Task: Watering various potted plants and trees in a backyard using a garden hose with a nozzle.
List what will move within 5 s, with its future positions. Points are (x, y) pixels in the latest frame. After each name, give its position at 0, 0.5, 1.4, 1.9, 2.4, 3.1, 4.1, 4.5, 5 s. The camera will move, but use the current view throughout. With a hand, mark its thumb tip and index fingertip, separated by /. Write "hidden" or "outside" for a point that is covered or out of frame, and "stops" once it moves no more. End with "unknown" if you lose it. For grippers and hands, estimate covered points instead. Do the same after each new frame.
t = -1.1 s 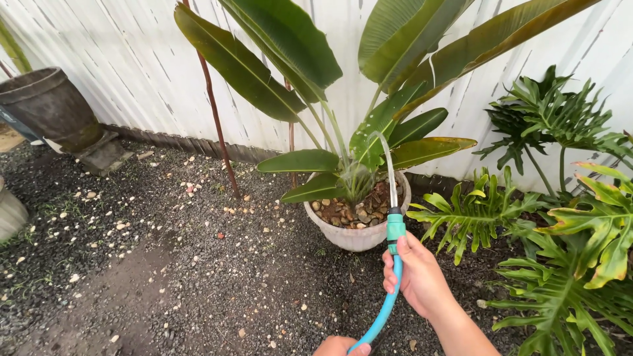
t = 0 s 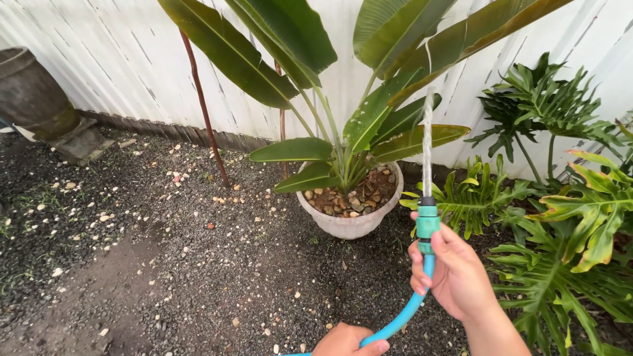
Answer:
blue garden hose with green nozzle: (428, 225) (414, 233) (315, 245) (307, 271) (299, 277) (343, 272) (458, 193) (424, 199) (410, 199)
left hand: (390, 340)/outside (371, 347)/outside (312, 292)/(318, 311) (295, 311)/(297, 337) (293, 320)/(298, 345) (343, 325)/(349, 349) (351, 328)/(329, 350) (342, 339)/outside (334, 341)/outside
right hand: (431, 235)/(410, 216) (415, 242)/(397, 225) (405, 354)/outside unknown

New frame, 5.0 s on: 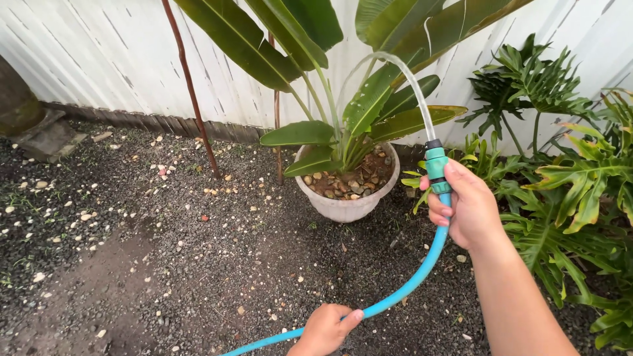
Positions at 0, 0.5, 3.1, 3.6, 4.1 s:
blue garden hose with green nozzle: (437, 170) (429, 199) (394, 280) outside outside
left hand: (364, 311)/(347, 333) (351, 332)/(335, 354) unknown
right hand: (444, 167)/(428, 170) (434, 195)/(422, 201) (401, 288)/(393, 273) outside outside

